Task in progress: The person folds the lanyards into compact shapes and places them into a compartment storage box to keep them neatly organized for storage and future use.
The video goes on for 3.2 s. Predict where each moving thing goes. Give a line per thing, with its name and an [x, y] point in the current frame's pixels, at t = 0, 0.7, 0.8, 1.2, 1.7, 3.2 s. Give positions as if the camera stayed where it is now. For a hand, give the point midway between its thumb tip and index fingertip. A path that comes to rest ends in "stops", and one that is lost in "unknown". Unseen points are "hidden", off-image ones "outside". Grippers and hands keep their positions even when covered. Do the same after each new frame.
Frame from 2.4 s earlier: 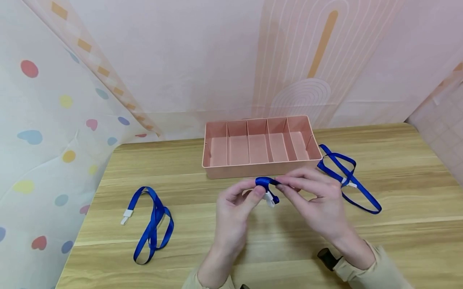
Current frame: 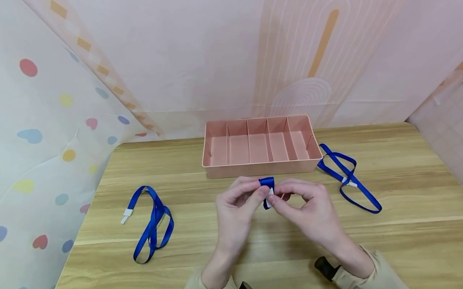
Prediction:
blue lanyard with white clip: [268, 188] [273, 185] [273, 184] [268, 183] [267, 182] [256, 180]
left hand: [256, 186] [258, 182] [258, 183] [254, 181] [252, 179] [244, 174]
right hand: [257, 197] [263, 192] [264, 192] [260, 180] [260, 179] [279, 160]

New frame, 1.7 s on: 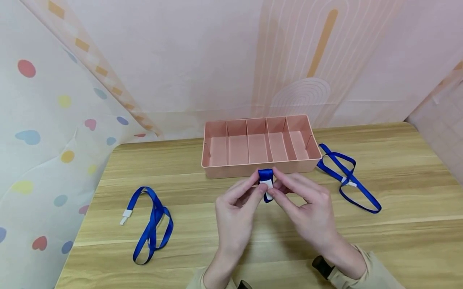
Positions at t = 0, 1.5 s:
blue lanyard with white clip: [266, 182] [256, 180]
left hand: [252, 180] [243, 175]
right hand: [260, 179] [278, 160]

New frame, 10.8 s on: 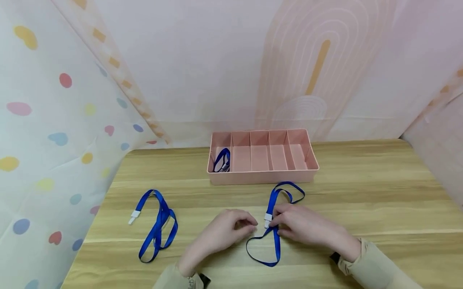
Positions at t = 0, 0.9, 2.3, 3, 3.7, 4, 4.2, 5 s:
blue lanyard with white clip: [273, 220] [285, 214] [280, 208] [277, 195] [275, 192] [274, 189] [272, 189] [285, 188]
left hand: [247, 226] [257, 204] [229, 212] [227, 198] [224, 196] [221, 197] [217, 196] [215, 200]
right hand: [262, 228] [282, 205] [277, 210] [280, 192] [292, 193] [298, 190] [304, 187] [327, 180]

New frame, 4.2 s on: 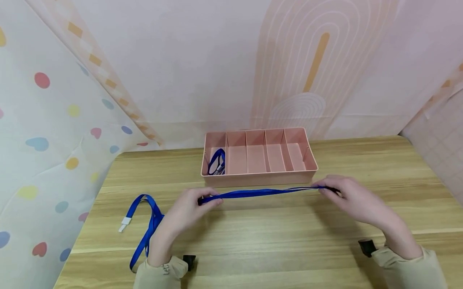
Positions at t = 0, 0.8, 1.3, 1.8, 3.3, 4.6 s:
blue lanyard with white clip: [269, 192] [283, 191] [286, 184] [293, 179] [300, 183] hidden
right hand: [303, 189] [327, 181] [339, 163] [352, 153] [361, 148] unknown

